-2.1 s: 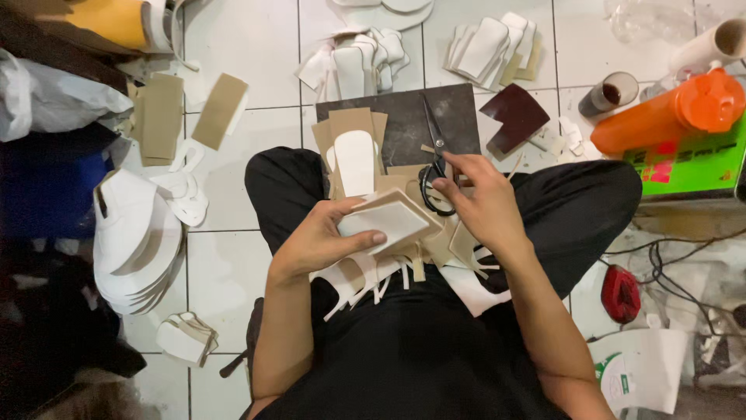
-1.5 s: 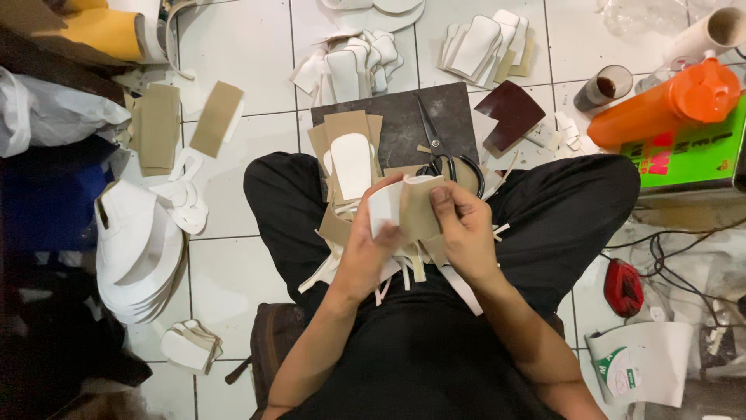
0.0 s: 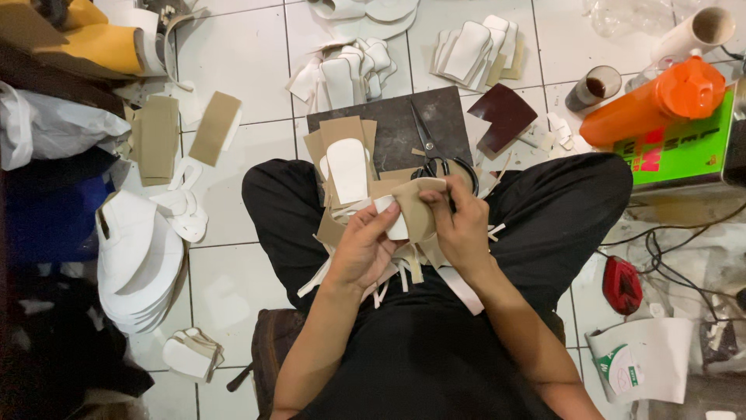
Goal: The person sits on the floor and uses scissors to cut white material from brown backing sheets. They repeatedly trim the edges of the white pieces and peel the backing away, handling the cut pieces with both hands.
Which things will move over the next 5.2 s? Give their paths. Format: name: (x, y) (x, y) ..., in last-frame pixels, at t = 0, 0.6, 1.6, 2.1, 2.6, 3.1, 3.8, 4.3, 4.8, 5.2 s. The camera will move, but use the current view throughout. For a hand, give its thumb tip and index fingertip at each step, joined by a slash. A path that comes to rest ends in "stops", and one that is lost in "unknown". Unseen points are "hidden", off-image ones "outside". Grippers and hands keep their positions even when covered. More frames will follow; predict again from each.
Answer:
white piece with brown backing: (408, 212) (410, 217) (399, 218) (390, 214) (397, 215) (395, 221) (397, 227) (391, 228) (379, 224) (386, 226)
left hand: (395, 204)/(406, 202) (394, 230)/(399, 215) (403, 218)/(403, 204) (416, 217)/(399, 210) (435, 236)/(419, 212) (425, 223)/(406, 224) (398, 227)/(388, 241) (426, 243)/(407, 223) (380, 218)/(383, 207) (392, 221)/(384, 205)
right hand: (424, 191)/(428, 196) (423, 189)/(428, 196) (426, 200)/(422, 200) (418, 220)/(422, 204) (428, 206)/(426, 205) (423, 206)/(423, 210) (419, 211)/(417, 212) (414, 204)/(413, 203) (402, 220)/(409, 211) (416, 206)/(413, 211)

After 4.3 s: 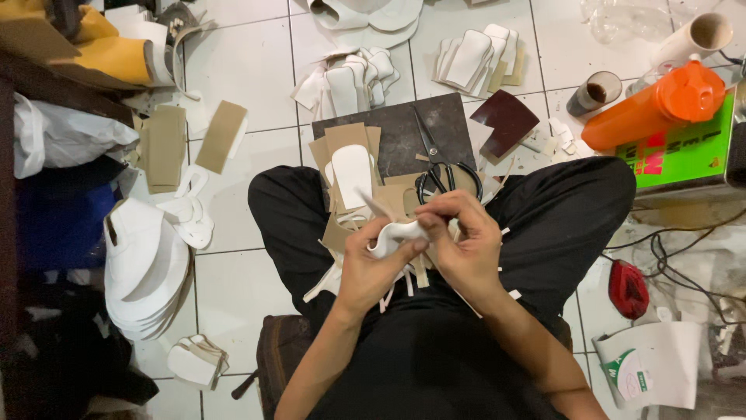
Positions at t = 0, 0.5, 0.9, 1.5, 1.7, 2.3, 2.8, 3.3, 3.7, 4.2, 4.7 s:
white piece with brown backing: (396, 233) (385, 230) (392, 232) (385, 224) (382, 230) (386, 226) (384, 228) (412, 226) (408, 237) stops
left hand: (431, 248)/(412, 228) (385, 224)/(388, 213) (397, 227)/(389, 211) (378, 214)/(382, 209) (372, 221)/(379, 208) (378, 214)/(387, 205) (371, 217)/(372, 205) (415, 235)/(392, 191) (396, 221)/(403, 209) (395, 223)/(393, 220) (422, 239)/(415, 213)
right hand: (420, 209)/(419, 208) (407, 225)/(414, 216) (421, 211)/(418, 216) (409, 220)/(417, 216) (411, 219)/(410, 220) (418, 221)/(418, 209) (408, 227)/(415, 232) (431, 211)/(434, 208) (419, 222)/(422, 218) (424, 223)/(422, 220) (411, 240)/(419, 225)

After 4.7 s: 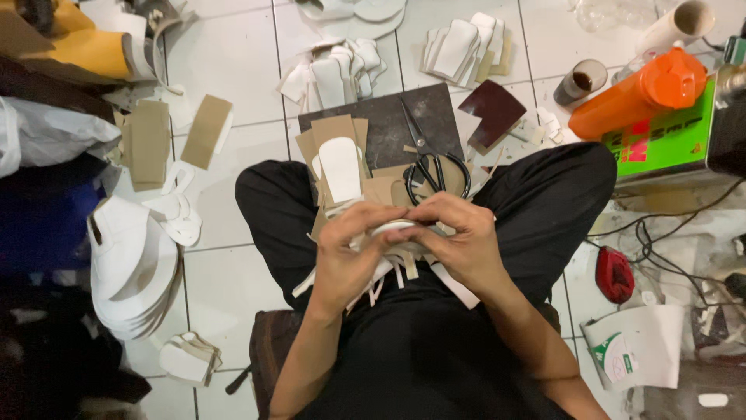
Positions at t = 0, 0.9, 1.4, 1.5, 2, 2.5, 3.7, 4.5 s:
white piece with brown backing: (395, 229) (404, 227) (408, 221) (411, 216) (403, 220) (401, 226) (400, 221) (397, 220)
left hand: (405, 230)/(398, 204) (399, 213)/(400, 206) (399, 208)/(395, 201) (400, 206)/(399, 200) (404, 220)/(393, 202) (390, 212)/(387, 203) (398, 213)/(383, 200) (395, 201)/(392, 195)
right hand: (395, 231)/(404, 216) (418, 208)/(422, 207) (425, 205)/(429, 206) (426, 203)/(430, 202) (403, 221)/(418, 198) (408, 220)/(418, 202) (406, 218)/(417, 200) (405, 211)/(407, 205)

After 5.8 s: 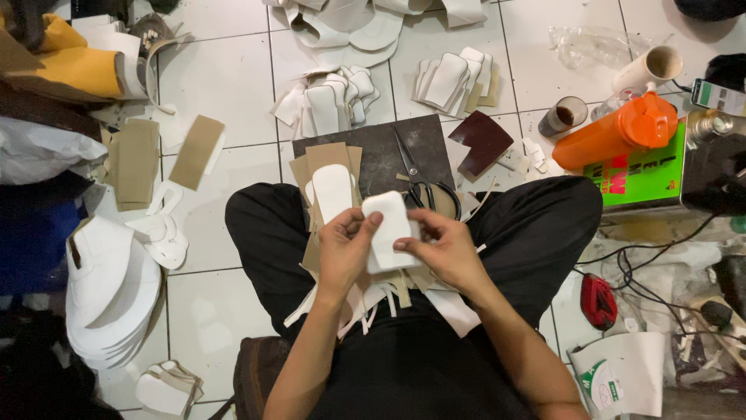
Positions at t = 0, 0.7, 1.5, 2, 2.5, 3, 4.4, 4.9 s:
black scissors: (416, 178) (416, 178) (436, 194) (437, 206) (433, 201) (436, 201) stops
white piece with brown backing: (388, 231) (475, 77) stops
white piece with brown backing: (332, 188) (330, 187) (350, 239) (358, 268) (360, 257) (367, 251) stops
left hand: (386, 217)/(381, 216) (348, 193)/(310, 174) (366, 227)/(355, 214) (386, 266)/(374, 244) (390, 259)/(382, 242) (393, 253)/(386, 233) stops
right hand: (396, 242)/(405, 214) (421, 172)/(440, 157) (409, 229)/(418, 217) (399, 260)/(413, 241) (399, 256)/(410, 241) (403, 250)/(414, 236) stops

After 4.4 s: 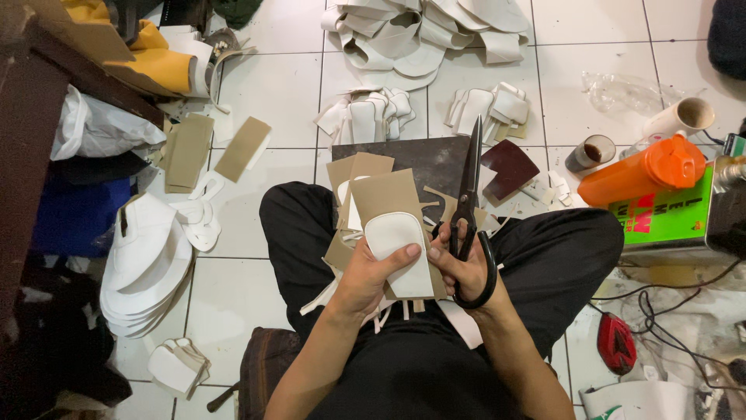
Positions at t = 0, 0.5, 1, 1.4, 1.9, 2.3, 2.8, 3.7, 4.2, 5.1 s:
white piece with brown backing: (396, 241) (396, 242) (396, 242) (396, 243) (397, 244) (397, 244) (397, 244) (401, 248) (401, 248) (394, 257)
left hand: (420, 247)/(416, 227) (420, 246)/(416, 227) (421, 246)/(417, 229) (422, 247)/(418, 228) (422, 247)/(418, 229) (422, 247)/(418, 229) (422, 248)/(418, 230) (426, 252)/(423, 235) (425, 254)/(422, 234) (433, 265)/(426, 248)

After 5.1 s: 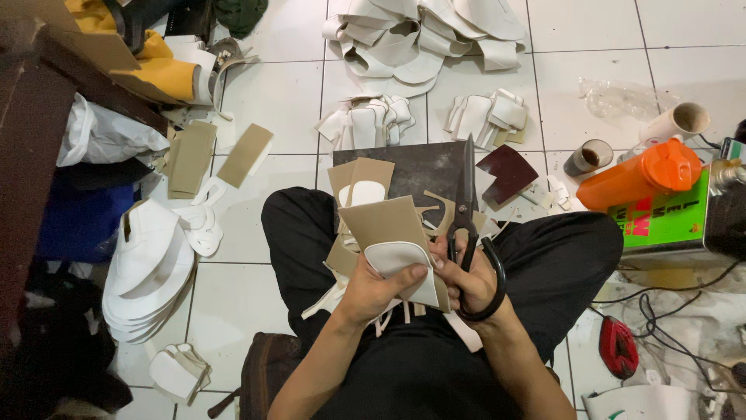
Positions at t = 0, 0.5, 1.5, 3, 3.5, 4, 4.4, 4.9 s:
black scissors: (464, 222) (446, 274) (443, 288) (438, 301) (440, 301) (440, 304) (441, 311) (443, 304)
white piece with brown backing: (395, 259) (364, 227) (393, 243) (377, 263) (381, 268) (377, 273) (372, 273) (376, 266)
left hand: (433, 266)/(426, 250) (384, 228)/(385, 206) (416, 248)/(407, 223) (394, 255)/(401, 243) (404, 257)/(413, 247) (403, 267)/(398, 267) (398, 275)/(394, 274) (354, 242)/(377, 229)
right hand: (432, 260)/(434, 250) (453, 307)/(424, 278) (461, 332)/(409, 282) (466, 352)/(448, 337) (472, 350)/(426, 326) (477, 357)/(455, 342) (474, 365)/(461, 348) (486, 351)/(459, 342)

